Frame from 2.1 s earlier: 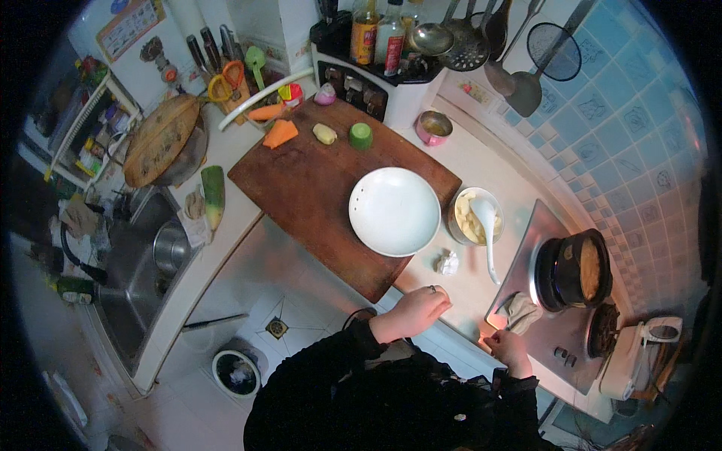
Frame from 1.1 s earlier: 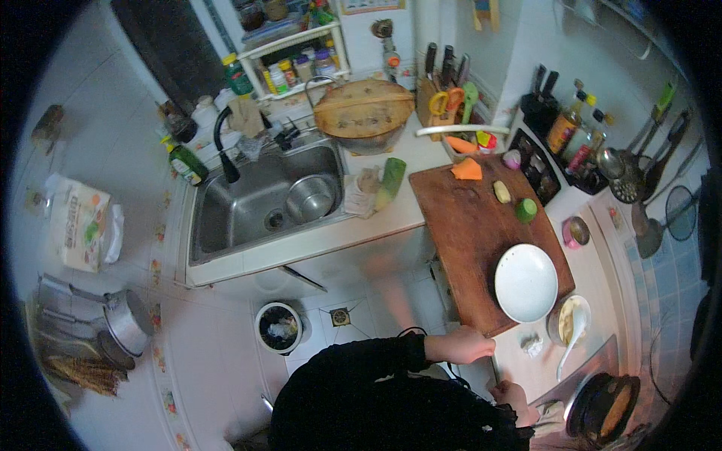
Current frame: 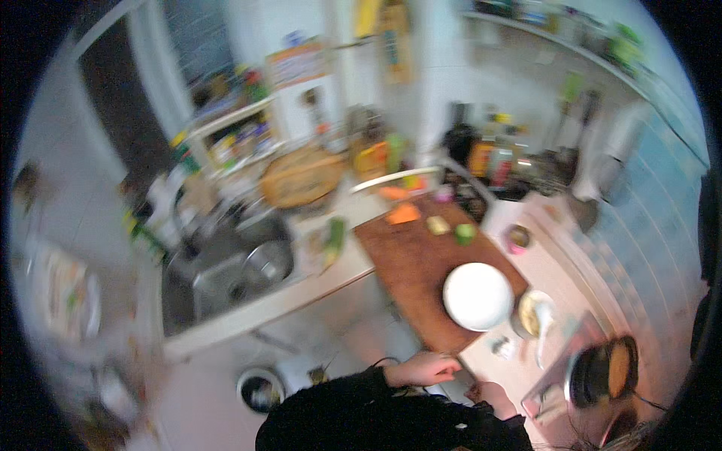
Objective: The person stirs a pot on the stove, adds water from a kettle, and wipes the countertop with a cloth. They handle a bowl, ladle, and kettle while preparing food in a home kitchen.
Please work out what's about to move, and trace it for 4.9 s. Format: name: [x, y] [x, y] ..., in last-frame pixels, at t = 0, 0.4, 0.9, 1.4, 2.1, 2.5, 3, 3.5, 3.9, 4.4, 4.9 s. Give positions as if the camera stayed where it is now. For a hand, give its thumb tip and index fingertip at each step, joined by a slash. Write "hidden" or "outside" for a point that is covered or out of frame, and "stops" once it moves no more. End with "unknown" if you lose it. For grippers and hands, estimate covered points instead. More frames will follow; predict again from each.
left hand: [450, 380]/[456, 370] [475, 402]/[482, 393] [494, 446]/[503, 442] outside outside [489, 423]/[494, 413] [452, 354]/[450, 345] [449, 332]/[448, 329] [452, 329]/[455, 330] [450, 328]/[455, 333] [454, 340]/[452, 346]
right hand: [465, 395]/[473, 391] [475, 418]/[481, 417] [493, 450]/[496, 450] outside outside outside [497, 443]/[503, 438] [475, 368]/[473, 372] [489, 328]/[483, 332] [494, 337]/[488, 344] [492, 365]/[495, 351]

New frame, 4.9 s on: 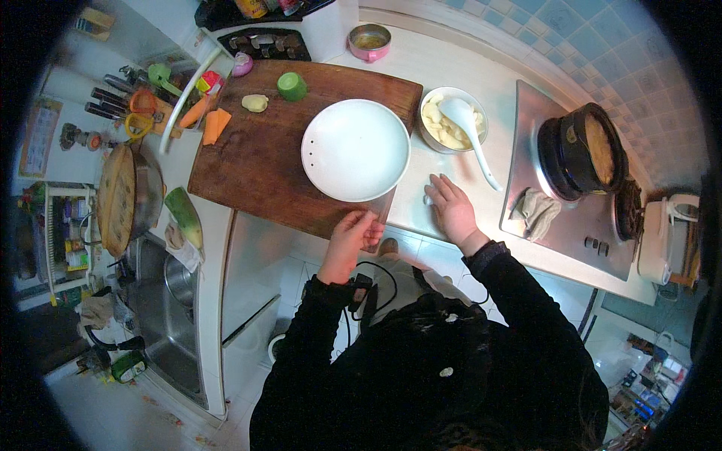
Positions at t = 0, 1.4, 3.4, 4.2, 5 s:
crumpled white tissue: [430, 200] [378, 153] [391, 114] [386, 78] [318, 109]
white plate: [355, 150] [370, 158] [376, 150] [383, 150] [361, 158]
left hand: [368, 213]/[374, 218] [351, 190]/[362, 191] [359, 193]/[309, 168] [383, 106]/[385, 103] [318, 112]/[313, 105]
right hand: [437, 204]/[429, 187] [392, 168]/[389, 160] [385, 122]/[385, 115] [427, 166]/[443, 162] [413, 160]/[415, 171]

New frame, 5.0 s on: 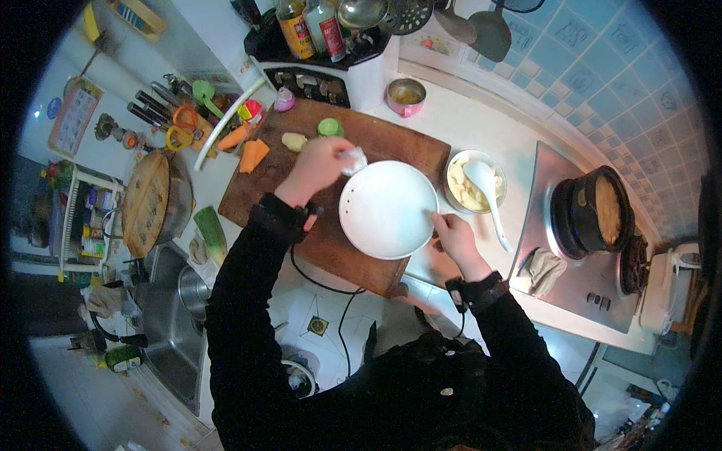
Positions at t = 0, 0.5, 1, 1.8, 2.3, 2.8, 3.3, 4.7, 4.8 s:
crumpled white tissue: [354, 160] [374, 136] [386, 121] [388, 113] [420, 129] [398, 119] [498, 257] hidden hidden
left hand: [355, 163]/[351, 155] [370, 112]/[368, 114] [382, 120]/[384, 121] [381, 113]/[382, 112] [419, 126]/[419, 124] [397, 111]/[396, 108] [489, 260]/[490, 249] [438, 297]/[435, 287] [439, 299]/[437, 289]
right hand: [435, 216]/[435, 226] [484, 293]/[484, 294] [480, 298]/[480, 300] [482, 302]/[483, 303] [481, 307]/[483, 306] [479, 318]/[482, 312] [507, 279]/[514, 249] [500, 178]/[501, 174] [500, 195]/[501, 192]

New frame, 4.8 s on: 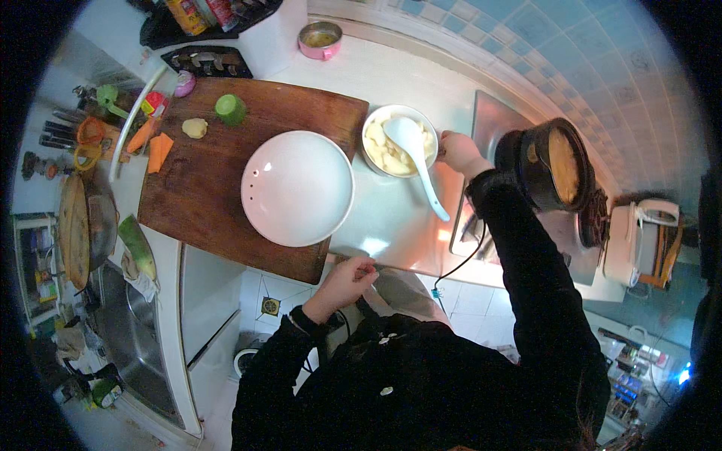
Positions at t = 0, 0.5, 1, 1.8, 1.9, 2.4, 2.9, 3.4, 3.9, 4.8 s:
crumpled white tissue: hidden [406, 220] [412, 264] [384, 298] [413, 251] [407, 245] [399, 283] [390, 327] [415, 261] [397, 255]
left hand: [375, 276]/[372, 264] [383, 282]/[378, 271] [410, 286]/[395, 256] [380, 338]/[367, 325] [380, 334]/[368, 321] [379, 327]/[373, 318] [394, 319]/[377, 302] [395, 333]/[386, 320] [414, 265]/[407, 257] [394, 258]/[393, 249]
right hand: [436, 151]/[436, 147] [413, 230]/[412, 224] [423, 261]/[404, 253] [394, 302]/[388, 290] [415, 264]/[410, 251] [411, 256]/[408, 247] [406, 275]/[401, 277] [392, 321]/[387, 318] [453, 286]/[448, 281] [455, 295]/[450, 290]

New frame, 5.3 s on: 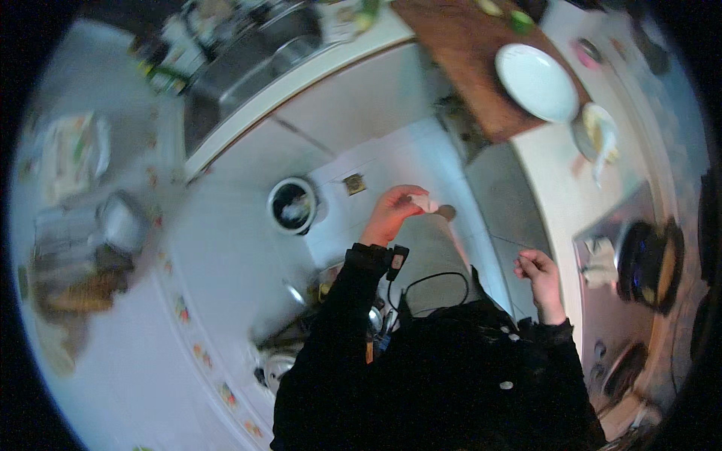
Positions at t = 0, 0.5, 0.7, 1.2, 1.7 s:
left hand: [412, 206]/[415, 194] [337, 205]/[341, 204] [432, 202]/[431, 207] [535, 265]/[537, 264] [529, 424]/[547, 433]
right hand: [523, 259]/[521, 255] [517, 262]/[515, 255] [520, 272]/[519, 264] [549, 306]/[545, 303] [544, 398]/[544, 392]

